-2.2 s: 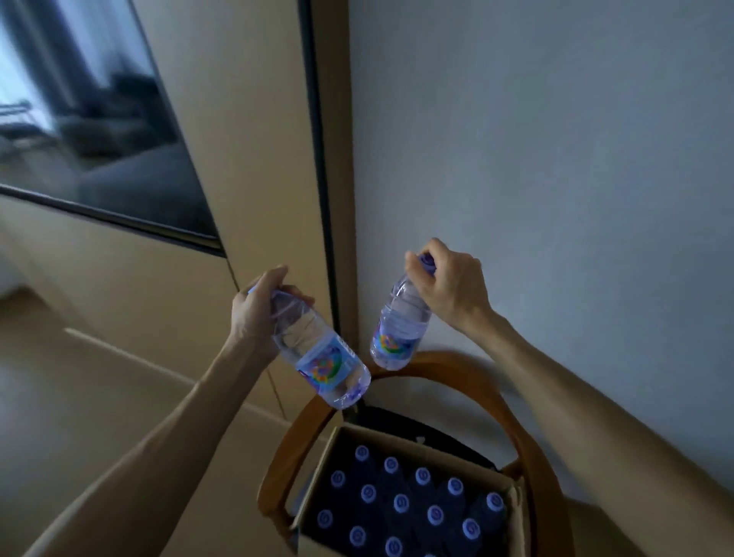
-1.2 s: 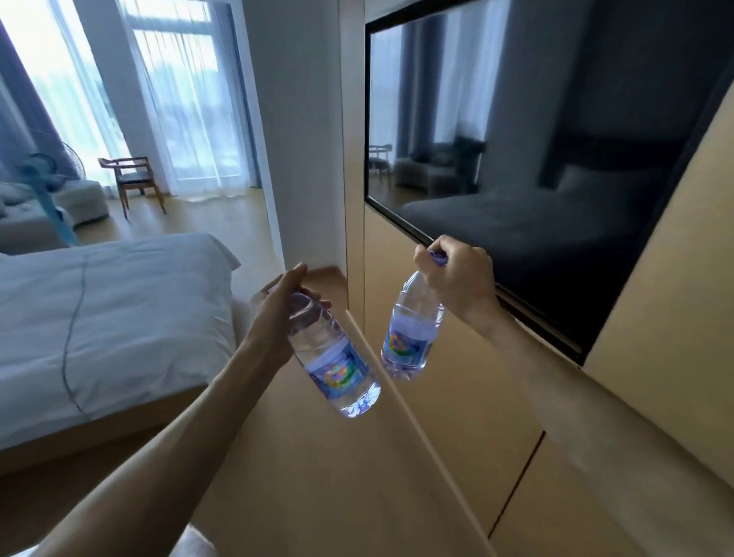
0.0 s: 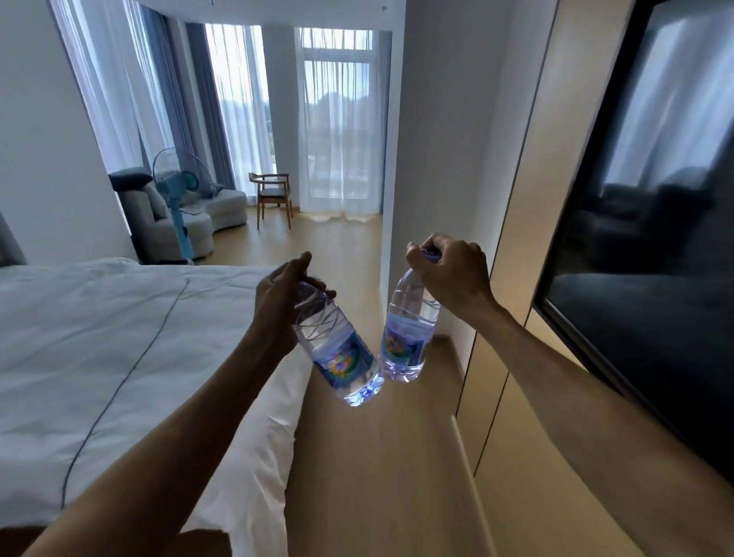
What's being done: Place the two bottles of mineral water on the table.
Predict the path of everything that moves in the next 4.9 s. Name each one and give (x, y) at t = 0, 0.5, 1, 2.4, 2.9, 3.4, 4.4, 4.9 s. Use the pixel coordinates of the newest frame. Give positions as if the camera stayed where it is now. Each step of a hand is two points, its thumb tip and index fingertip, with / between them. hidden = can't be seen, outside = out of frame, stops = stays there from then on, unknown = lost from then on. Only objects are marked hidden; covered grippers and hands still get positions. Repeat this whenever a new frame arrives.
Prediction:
clear water bottle with blue cap: (336, 348) (351, 258) (355, 215) (325, 171) (324, 167) (328, 162) (353, 155) (373, 157)
clear water bottle with blue cap: (411, 322) (393, 243) (384, 202) (340, 165) (337, 163) (342, 160) (364, 156) (382, 159)
left hand: (311, 260)/(314, 277) (338, 202)/(341, 211) (341, 176)/(343, 182) (317, 147)/(318, 152) (317, 148)/(319, 151) (324, 146)/(326, 149) (353, 143)/(353, 145) (376, 147)/(375, 147)
right hand: (412, 245)/(421, 268) (396, 195)/(401, 210) (383, 168)/(386, 178) (339, 147)/(341, 152) (337, 147)/(339, 152) (343, 147)/(345, 151) (366, 145)/(367, 150) (388, 150)/(387, 153)

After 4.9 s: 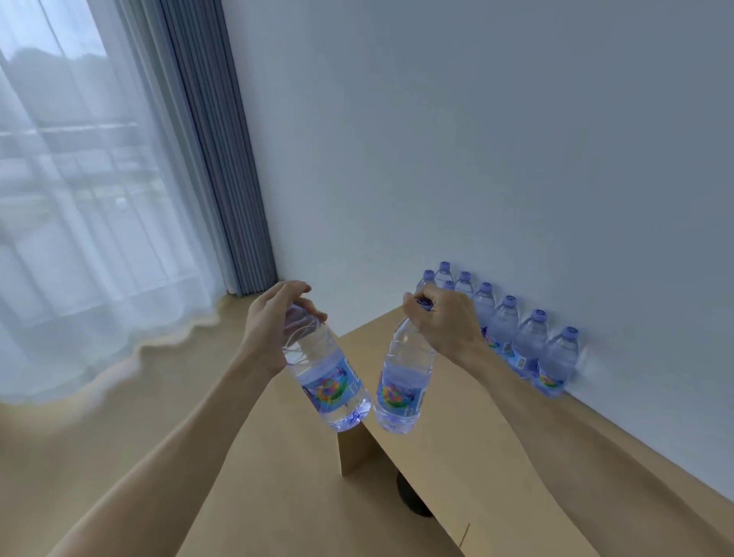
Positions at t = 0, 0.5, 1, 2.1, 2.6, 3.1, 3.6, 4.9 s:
clear water bottle with blue cap: (323, 373) (401, 311) (446, 315) (449, 319) (461, 313) (462, 314) (459, 309) hidden
clear water bottle with blue cap: (405, 373) (456, 320) (491, 333) (477, 338) (484, 330) (482, 328) (480, 326) hidden
left hand: (309, 290)/(312, 295) (402, 259)/(402, 264) (464, 286)/(460, 294) (455, 313)/(466, 303) (468, 300)/(477, 298) (468, 299)/(476, 299) (470, 299)/(480, 291) outside
right hand: (409, 295)/(419, 319) (462, 272)/(472, 288) (507, 298)/(510, 313) (477, 321)/(489, 325) (489, 316)/(502, 321) (485, 310)/(501, 315) (483, 305)/(502, 308) unknown

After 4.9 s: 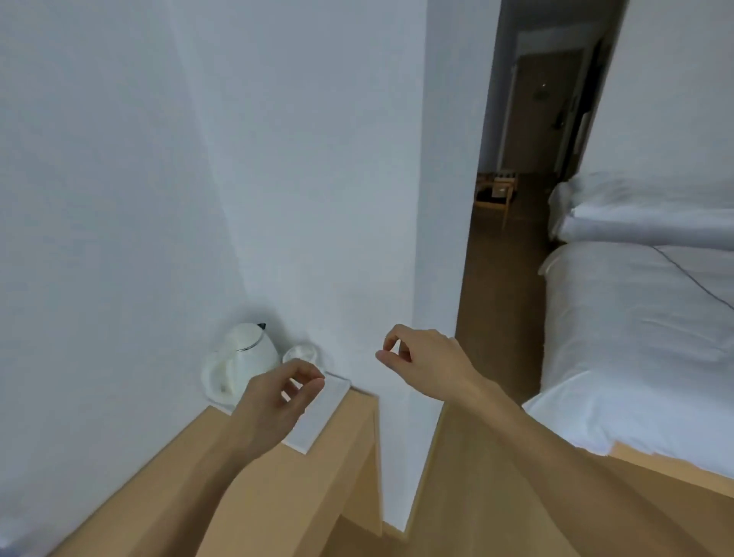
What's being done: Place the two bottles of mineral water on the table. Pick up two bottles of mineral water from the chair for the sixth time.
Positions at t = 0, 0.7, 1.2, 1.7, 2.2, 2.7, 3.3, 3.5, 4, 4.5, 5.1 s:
left hand: (320, 383)/(321, 384) (529, 242)/(524, 244) (547, 204)/(545, 205) (556, 166)/(555, 168) (544, 150)/(543, 151) (546, 148)/(546, 147) (544, 136)/(544, 136) (540, 134)/(540, 133) (539, 132)/(539, 131) (541, 131)/(542, 131) (532, 132)/(533, 131)
right hand: (379, 351)/(388, 353) (572, 224)/(580, 227) (581, 186)/(585, 184) (583, 156)/(584, 154) (565, 143)/(567, 143) (564, 141)/(566, 141) (556, 132)/(557, 132) (551, 130)/(553, 130) (551, 130)/(552, 130) (552, 128)/(553, 127) (541, 129)/(541, 130)

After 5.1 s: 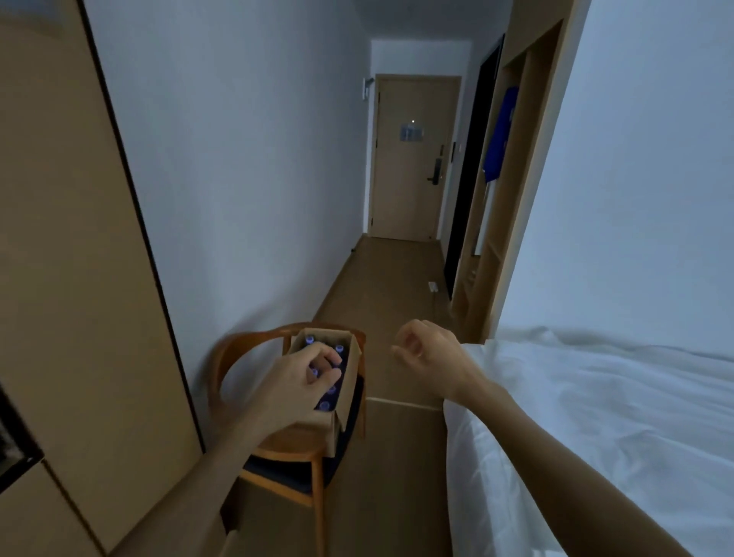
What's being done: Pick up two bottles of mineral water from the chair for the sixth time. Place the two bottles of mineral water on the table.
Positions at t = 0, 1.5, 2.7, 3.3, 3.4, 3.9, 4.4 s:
clear water bottle with blue cap: hidden (324, 320) (322, 349) (320, 318) (321, 313) (314, 272) (295, 247)
clear water bottle with blue cap: hidden (338, 323) (337, 340) (337, 310) (339, 302) (331, 260) (285, 237)
left hand: (338, 369)/(340, 365) (319, 316)/(318, 315) (323, 346)/(319, 345) (321, 312)/(312, 311) (318, 305)/(310, 306) (299, 260)/(294, 262) (269, 216)/(278, 224)
right hand: (389, 349)/(391, 344) (336, 310)/(337, 313) (336, 344)/(335, 342) (332, 312)/(334, 310) (332, 304)/(335, 301) (313, 252)/(314, 251) (262, 201)/(263, 207)

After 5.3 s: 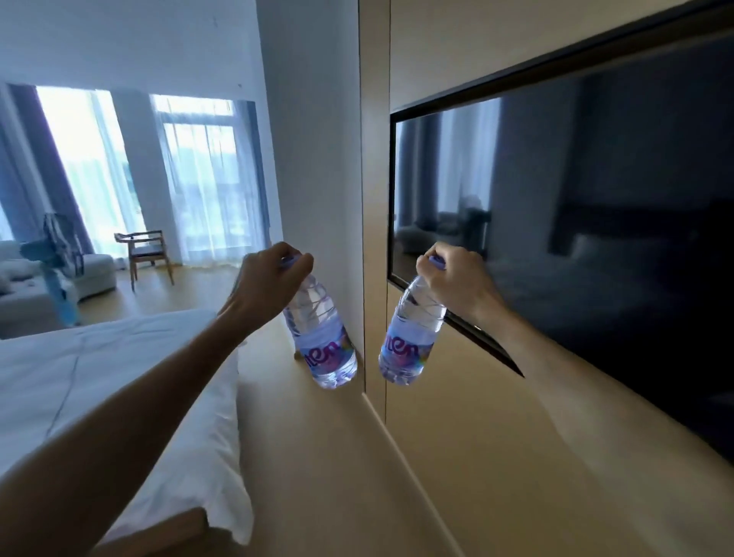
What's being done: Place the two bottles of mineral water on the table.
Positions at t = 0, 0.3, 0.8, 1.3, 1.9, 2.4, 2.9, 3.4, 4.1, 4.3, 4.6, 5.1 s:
clear water bottle with blue cap: (318, 328) (300, 292) (266, 273) (252, 246) (248, 227) (231, 225) (222, 218) (218, 214) (209, 212) (209, 211) (212, 209) (218, 209)
clear water bottle with blue cap: (413, 326) (371, 285) (321, 264) (291, 243) (277, 224) (256, 223) (246, 218) (237, 214) (227, 211) (229, 211) (230, 210) (235, 208)
left hand: (305, 254)/(301, 264) (291, 234)/(287, 241) (258, 228)/(252, 234) (246, 213)/(243, 217) (242, 202)/(239, 204) (226, 203)/(224, 206) (218, 199)/(216, 201) (215, 197)/(213, 200) (206, 197)/(205, 200) (207, 197)/(206, 199) (211, 196)/(210, 198) (216, 196)/(216, 198)
right hand: (423, 261)/(429, 275) (371, 233)/(377, 244) (317, 225)/(319, 232) (289, 212)/(292, 218) (275, 202)/(276, 205) (253, 203)/(255, 206) (243, 201)/(245, 203) (234, 198)/(235, 201) (225, 198)/(227, 200) (226, 198)/(228, 201) (228, 198)/(229, 201) (234, 198)/(235, 199)

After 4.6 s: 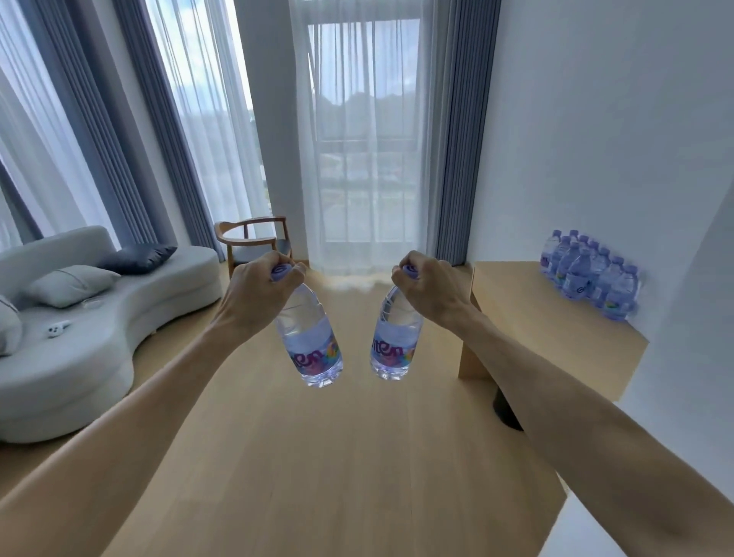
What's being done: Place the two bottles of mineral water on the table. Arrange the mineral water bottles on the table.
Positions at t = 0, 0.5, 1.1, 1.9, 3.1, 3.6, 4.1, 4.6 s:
clear water bottle with blue cap: (307, 331) (350, 266) (431, 217) (544, 234) (584, 274) stops
clear water bottle with blue cap: (397, 327) (415, 261) (472, 223) (578, 248) (593, 283) stops
left hand: (300, 263)/(294, 275) (350, 217)/(346, 226) (433, 184)/(430, 190) (550, 209)/(543, 214) (599, 261)/(602, 263) (595, 248)/(598, 250) (578, 223)/(580, 223) (568, 233)/(580, 229)
right hand: (396, 268)/(402, 276) (417, 221)/(422, 229) (479, 195)/(482, 201) (594, 225)/(595, 231) (597, 264)/(605, 268) (622, 249)/(623, 263) (603, 233)/(603, 239) (575, 234)/(587, 236)

